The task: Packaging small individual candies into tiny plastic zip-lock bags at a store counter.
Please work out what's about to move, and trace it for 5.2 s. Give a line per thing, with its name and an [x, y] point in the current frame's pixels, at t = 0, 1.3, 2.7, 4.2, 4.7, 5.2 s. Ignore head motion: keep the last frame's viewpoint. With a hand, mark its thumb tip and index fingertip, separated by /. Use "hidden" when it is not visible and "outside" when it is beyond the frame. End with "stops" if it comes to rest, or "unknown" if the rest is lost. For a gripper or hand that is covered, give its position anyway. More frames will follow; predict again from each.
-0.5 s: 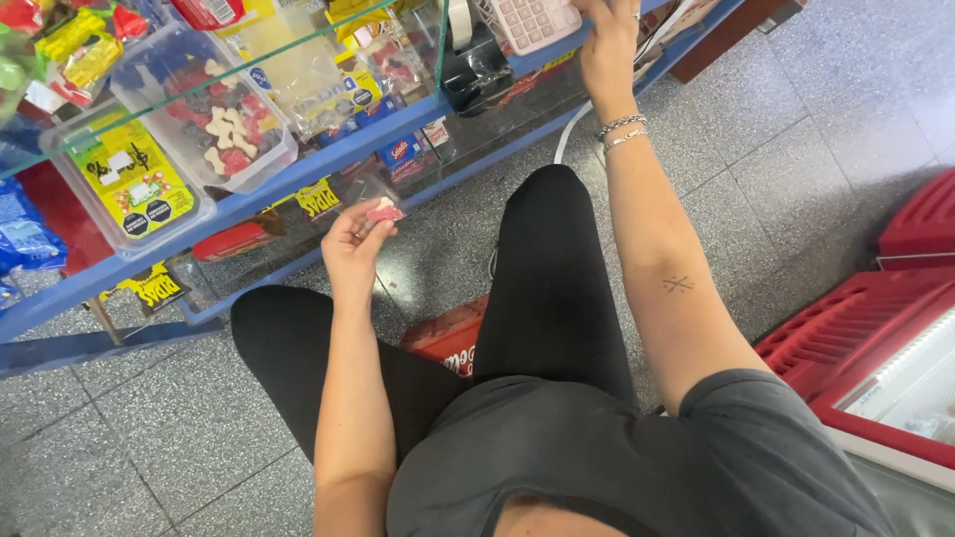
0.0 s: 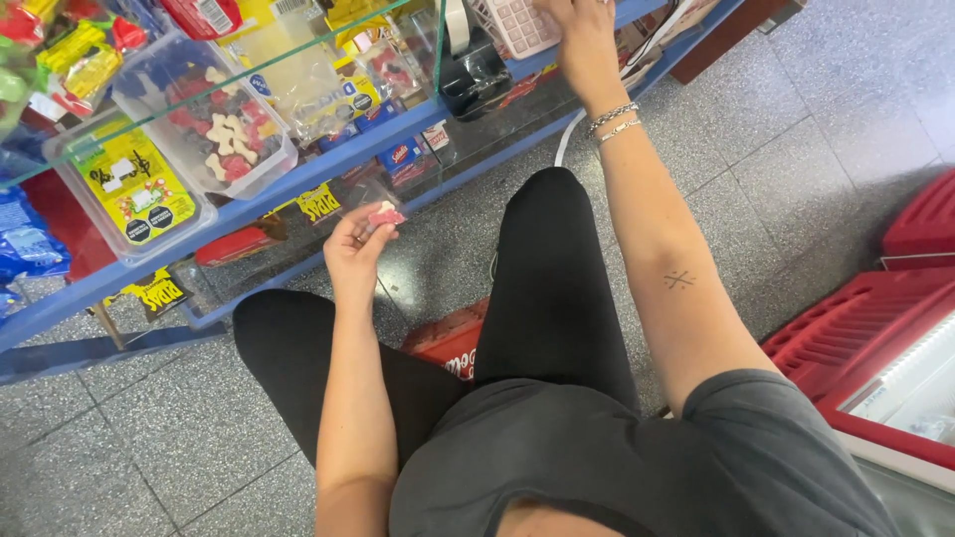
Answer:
small clear bag of pink and white candies: [386, 216] [398, 233] [407, 242] [394, 228] stops
left hand: [392, 226]/[381, 206] [408, 241]/[394, 219] [363, 235]/[377, 215] [383, 232]/[381, 221] stops
right hand: [579, 43]/[536, 4] [395, 215]/[389, 210] [423, 218]/[410, 224] [480, 67]/[485, 80] [484, 80]/[503, 105] [485, 87]/[498, 104]

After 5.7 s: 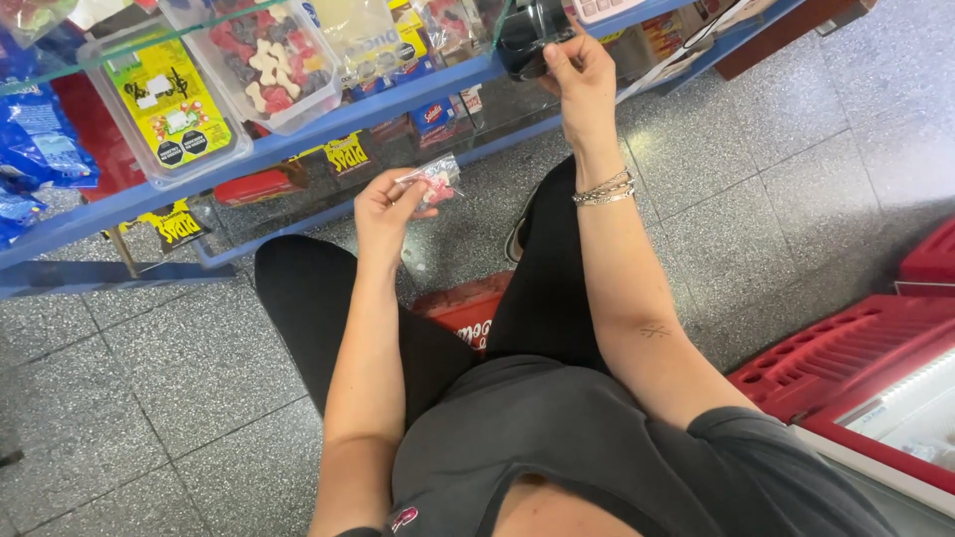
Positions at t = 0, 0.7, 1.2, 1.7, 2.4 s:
small clear bag of pink and white candies: [437, 182] [435, 183] [427, 182] [423, 185] [412, 180]
strip of clear tape: hidden [550, 51] [562, 107] [438, 199] [424, 195]
left hand: [426, 185]/[425, 174] [424, 186]/[424, 175] [416, 186]/[415, 175] [412, 188]/[410, 177] [403, 186]/[400, 174]
right hand: [546, 46]/[554, 62] [554, 44]/[566, 61] [569, 101]/[565, 98] [437, 204]/[447, 178] [423, 202]/[433, 189]

